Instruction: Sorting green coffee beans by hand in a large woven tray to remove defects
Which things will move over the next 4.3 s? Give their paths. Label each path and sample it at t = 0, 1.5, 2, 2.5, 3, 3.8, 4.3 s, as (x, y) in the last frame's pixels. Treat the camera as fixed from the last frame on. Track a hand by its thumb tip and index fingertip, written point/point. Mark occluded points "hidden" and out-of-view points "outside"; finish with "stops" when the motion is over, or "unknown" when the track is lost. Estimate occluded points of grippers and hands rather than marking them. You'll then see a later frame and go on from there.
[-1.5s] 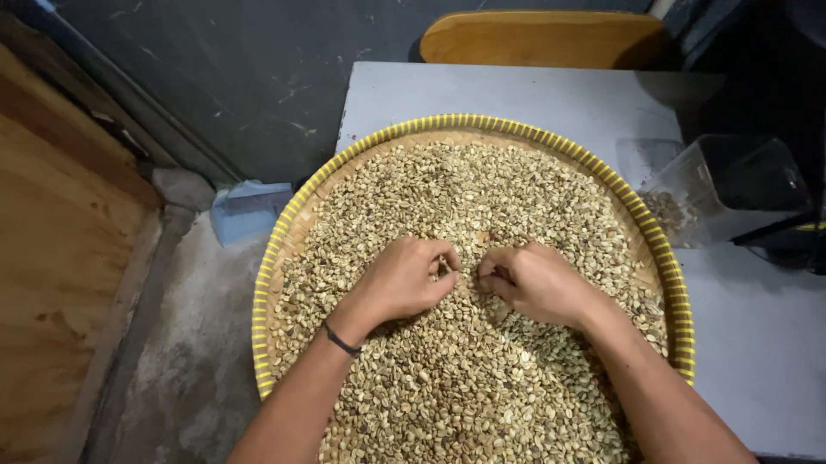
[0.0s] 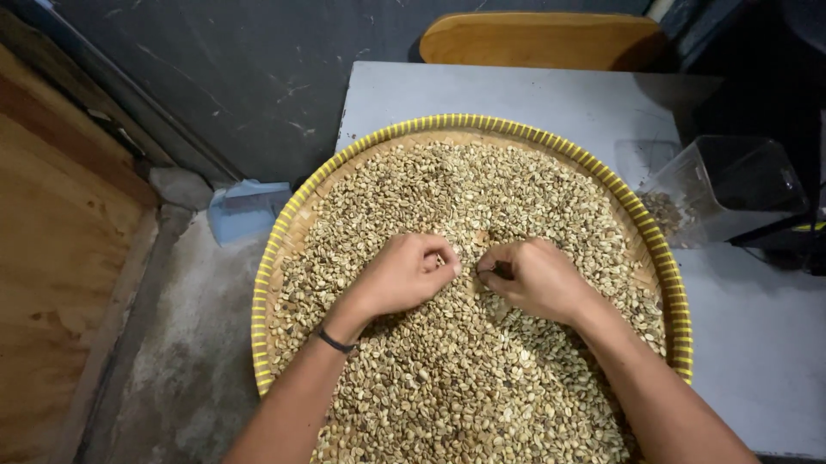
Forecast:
small handful of dark defective coffee beans: hidden (460, 282) (472, 285) (485, 288) hidden hidden hidden
left hand: (450, 270)/(454, 277) (465, 248)/(484, 268) (462, 258)/(506, 269) (452, 257)/(492, 263) (561, 339)/(533, 267) (431, 402)/(399, 353) (459, 321)/(430, 265)
right hand: (488, 287)/(477, 287) (528, 329)/(527, 323) (493, 293)/(491, 289) (543, 269)/(508, 254) (505, 254)/(467, 284) (525, 214)/(523, 209) (526, 234)/(515, 209)

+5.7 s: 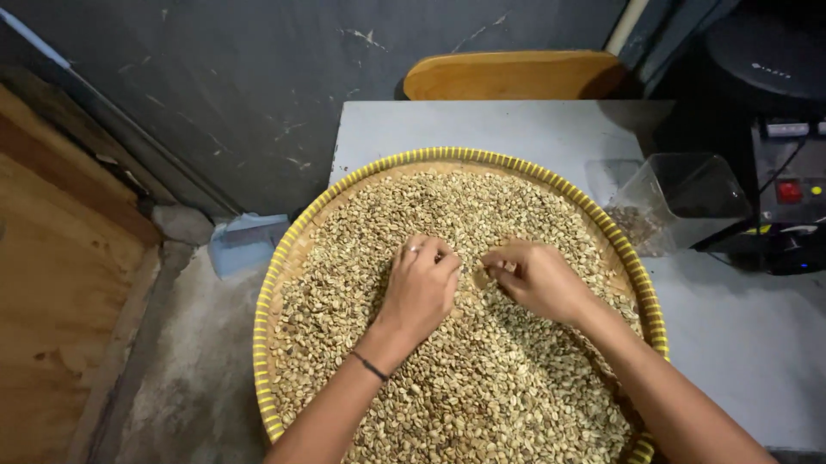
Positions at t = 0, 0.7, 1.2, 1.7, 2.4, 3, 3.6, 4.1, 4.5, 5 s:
left hand: (453, 273)/(459, 273) (463, 278)/(462, 276) (454, 244)/(452, 254) (426, 245)/(435, 240) (459, 290)/(469, 282) (477, 304)/(485, 305) (482, 307)/(480, 304) (479, 304)/(475, 307) (454, 293)/(452, 296) (444, 303)/(449, 301)
right hand: (490, 278)/(478, 271) (482, 271)/(481, 270) (506, 271)/(503, 259) (476, 275)/(472, 270) (507, 248)/(499, 255) (500, 284)/(498, 281) (527, 257)/(515, 267) (515, 292)/(510, 288) (506, 274)/(506, 279) (485, 279)/(475, 285)

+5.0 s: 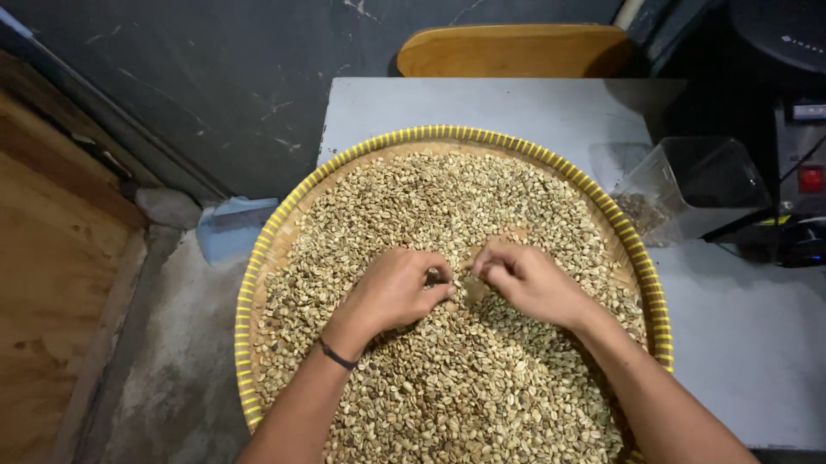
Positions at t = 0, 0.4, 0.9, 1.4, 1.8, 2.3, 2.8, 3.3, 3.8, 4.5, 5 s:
left hand: (439, 300)/(444, 298) (425, 290)/(424, 289) (419, 281)/(421, 283) (428, 273)/(420, 268) (416, 239)/(423, 242) (429, 303)/(421, 296) (414, 265)/(425, 262) (404, 277)/(408, 277) (418, 282)/(424, 285) (375, 220)/(392, 227) (382, 252)/(380, 255)
right hand: (482, 273)/(472, 280) (465, 290)/(448, 288) (452, 292)/(445, 289) (493, 247)/(489, 252) (495, 251)/(473, 256) (494, 254)/(484, 244) (491, 259)/(478, 247) (478, 265)/(472, 257) (459, 282)/(442, 275) (434, 293)/(426, 287) (446, 298)/(448, 302)

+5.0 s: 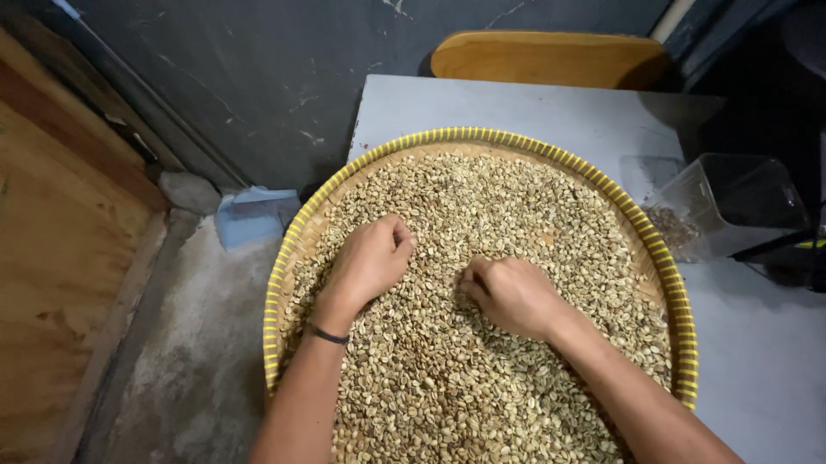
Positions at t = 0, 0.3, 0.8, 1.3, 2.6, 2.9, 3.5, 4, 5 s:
left hand: (412, 247)/(408, 251) (438, 245)/(427, 244) (427, 236)/(430, 237) (412, 267)/(414, 266) (407, 232)/(413, 237) (409, 220)/(415, 224) (421, 248)/(427, 253) (425, 277)/(423, 279) (448, 296)/(453, 294)
right hand: (473, 297)/(473, 301) (496, 256)/(497, 253) (477, 272)/(474, 259) (499, 269)/(487, 254) (453, 267)/(445, 262) (452, 265)/(449, 265) (460, 282)/(460, 281) (494, 236)/(490, 249) (476, 281)/(468, 280)

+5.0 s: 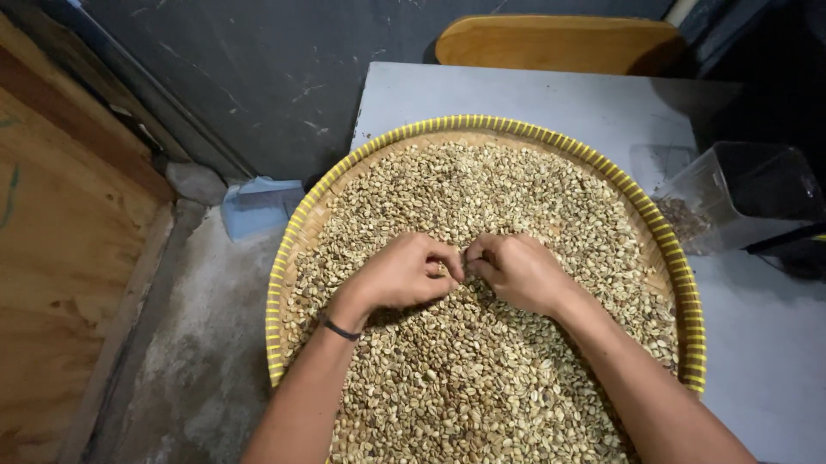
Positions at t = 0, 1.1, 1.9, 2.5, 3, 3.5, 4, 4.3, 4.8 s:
left hand: (450, 289)/(456, 286) (440, 235)/(452, 246) (465, 322)/(470, 314) (432, 291)/(432, 289) (445, 298)/(439, 295) (446, 289)/(455, 294) (468, 304)/(471, 302) (459, 303)/(459, 306) (443, 272)/(450, 273)
right hand: (479, 273)/(472, 273) (474, 312)/(468, 314) (511, 264)/(506, 292) (476, 328)/(468, 322) (510, 268)/(495, 262) (486, 305)/(476, 303) (507, 265)/(503, 270) (506, 278)/(506, 285) (498, 282)/(490, 277)

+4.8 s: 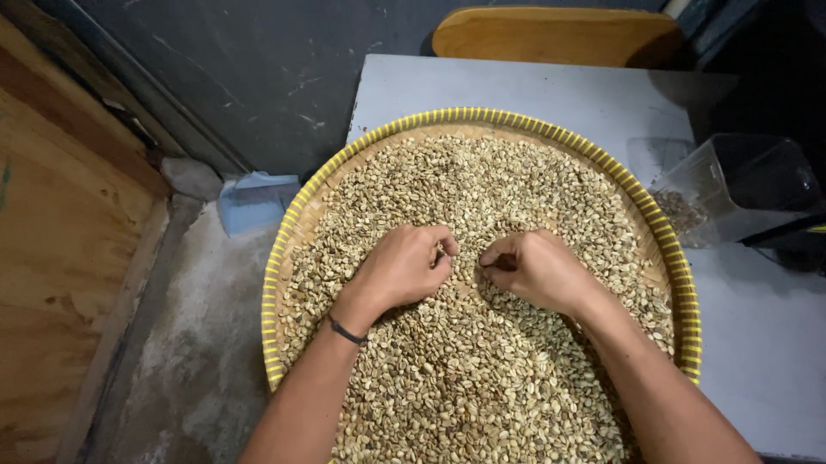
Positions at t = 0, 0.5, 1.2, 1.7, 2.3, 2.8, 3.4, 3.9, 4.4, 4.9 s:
left hand: (439, 266)/(447, 266) (475, 280)/(482, 282) (426, 208)/(435, 219) (451, 229)/(462, 238) (466, 264)/(473, 263) (434, 214)/(439, 221) (480, 265)/(492, 265) (462, 267)/(458, 272) (451, 258)/(452, 261) (443, 266)/(454, 267)
right hand: (495, 275)/(487, 271) (517, 242)/(512, 249) (493, 259)/(487, 255) (496, 260)/(490, 264) (521, 235)/(508, 230) (512, 249)/(513, 267) (519, 236)/(516, 249) (521, 236)/(512, 252) (506, 269)/(497, 267) (492, 274)/(483, 266)

